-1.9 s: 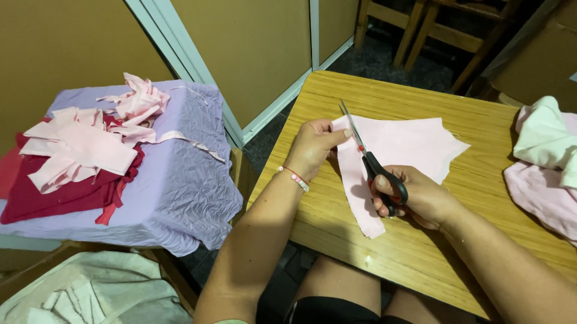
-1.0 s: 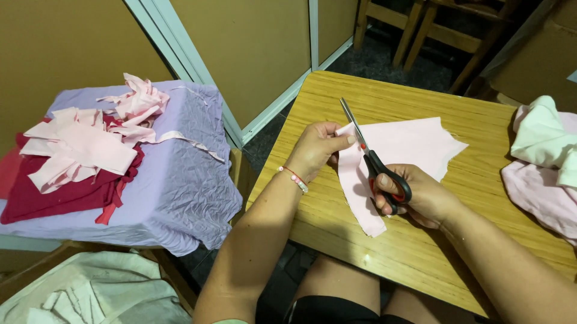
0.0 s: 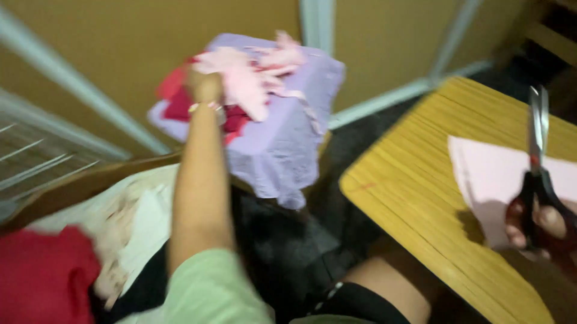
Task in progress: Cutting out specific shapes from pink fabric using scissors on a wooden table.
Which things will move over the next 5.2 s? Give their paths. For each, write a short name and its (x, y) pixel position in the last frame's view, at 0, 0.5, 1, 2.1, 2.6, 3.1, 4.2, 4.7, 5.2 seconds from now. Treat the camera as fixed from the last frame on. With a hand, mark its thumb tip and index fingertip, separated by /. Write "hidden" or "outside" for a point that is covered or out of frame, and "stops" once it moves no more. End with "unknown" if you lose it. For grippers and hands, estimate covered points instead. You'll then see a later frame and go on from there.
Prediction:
black-handled scissors: (536, 178) outside outside (534, 293) (514, 273) (500, 261) (495, 251) (492, 245) (487, 243)
left hand: (230, 73)/(222, 69) (449, 209)/(460, 199) (475, 232)/(467, 231) (469, 223)/(459, 227) (463, 194)/(458, 213) (480, 196)/(468, 198) (476, 193)/(470, 198) (476, 193)/(473, 198) (476, 186)/(467, 194)
right hand: (541, 216)/(513, 212) outside outside (538, 323)/outside (518, 303)/outside (499, 288)/(505, 311) (494, 276)/(491, 296) (490, 268)/(483, 290) (477, 264)/(489, 287)

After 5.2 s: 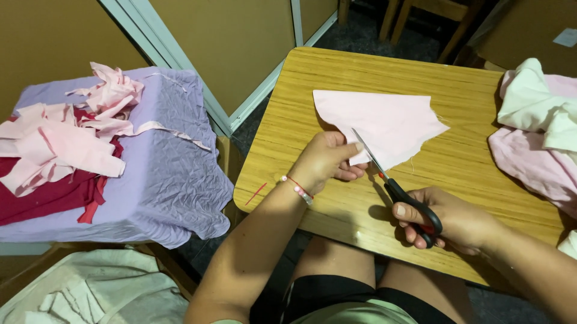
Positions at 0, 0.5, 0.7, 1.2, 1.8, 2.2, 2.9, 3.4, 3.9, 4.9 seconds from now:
black-handled scissors: (391, 186) (393, 191) (390, 188) (390, 184) (387, 184) (384, 181) (386, 184) (384, 180) (379, 176) (378, 174)
flat pink fabric panel: (380, 122) (381, 126) (381, 128) (381, 130) (380, 131) (381, 131) (382, 133) stops
left hand: (362, 143)/(360, 152) (355, 140)/(353, 146) (356, 144)/(356, 146) (356, 146)/(356, 146) (357, 146)/(358, 145) (358, 148)/(358, 148) (349, 135)/(349, 142) (351, 138)/(353, 139) (352, 140)/(355, 139) (344, 133)/(347, 132)
right hand: (391, 209)/(408, 221) (396, 213)/(408, 227) (397, 208)/(403, 228) (402, 204)/(399, 226) (393, 207)/(401, 223) (388, 201)/(399, 219) (392, 202)/(397, 221) (387, 199)/(396, 216) (384, 192)/(388, 209) (387, 193)/(391, 212)

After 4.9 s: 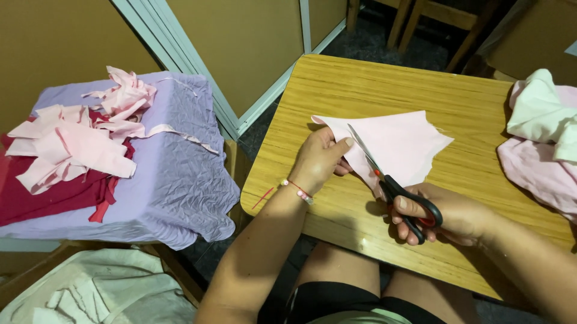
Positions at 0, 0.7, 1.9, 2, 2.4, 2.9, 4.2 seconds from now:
black-handled scissors: (385, 183) (386, 177) (386, 179) (384, 175) (385, 174) (383, 174) (379, 170)
left hand: (351, 140)/(354, 140) (353, 141)/(353, 144) (345, 137)/(350, 137) (347, 138)/(350, 137) (345, 133)/(351, 135) (343, 135)/(347, 133) (342, 130)/(346, 130)
right hand: (394, 202)/(397, 221) (394, 198)/(400, 216) (392, 202)/(401, 211) (391, 197)/(403, 211) (389, 201)/(388, 208) (389, 200)/(395, 208) (373, 195)/(386, 205)

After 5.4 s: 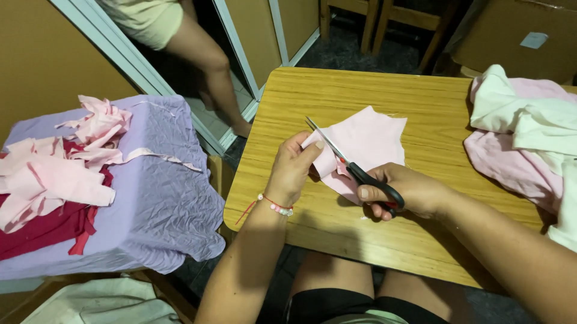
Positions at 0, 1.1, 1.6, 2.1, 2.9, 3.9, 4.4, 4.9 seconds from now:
black-handled scissors: (353, 170) hidden hidden hidden (390, 155) (449, 245) (408, 233) (393, 232)
flat pink fabric panel: (365, 140) (356, 170) (344, 162) (329, 154) (329, 154) (329, 154) (328, 160) (323, 164)
pink fabric strip: (326, 167) hidden hidden (76, 149) (46, 184) stops
left hand: (324, 144)/(325, 146) (341, 150)/(337, 152) unknown

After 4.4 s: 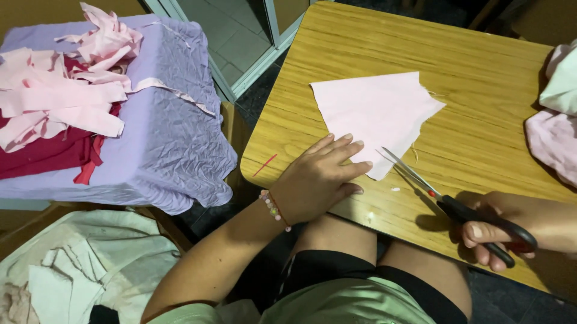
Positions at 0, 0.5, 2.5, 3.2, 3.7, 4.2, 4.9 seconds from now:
black-handled scissors: (449, 205) (433, 202) hidden hidden (471, 232) (452, 210) (426, 204)
flat pink fabric panel: (377, 115) (374, 119) (374, 119) (374, 119) (352, 101) stops
left hand: (360, 188)/(368, 169) (348, 187)/(352, 192) (323, 156)/(326, 147) (344, 179)/(340, 119) (323, 171)/(324, 119) (338, 185)/(343, 157) (348, 209)/(345, 160)
right hand: (461, 230)/(476, 252) (439, 228)/(459, 239) unknown

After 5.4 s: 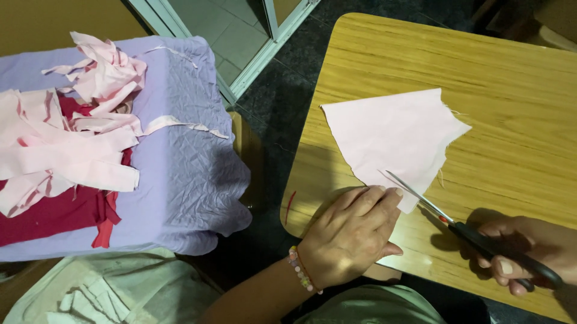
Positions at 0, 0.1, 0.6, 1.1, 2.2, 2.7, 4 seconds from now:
black-handled scissors: (460, 230) (459, 230) (463, 232) (458, 227) (450, 227) (442, 219) (430, 205)
right hand: (489, 268)/(481, 265) (487, 267)/(482, 265) (485, 276)/(485, 269) (483, 252)/(481, 266) (471, 265)/(469, 259) (466, 254)/(459, 256) (450, 237)/(452, 239)

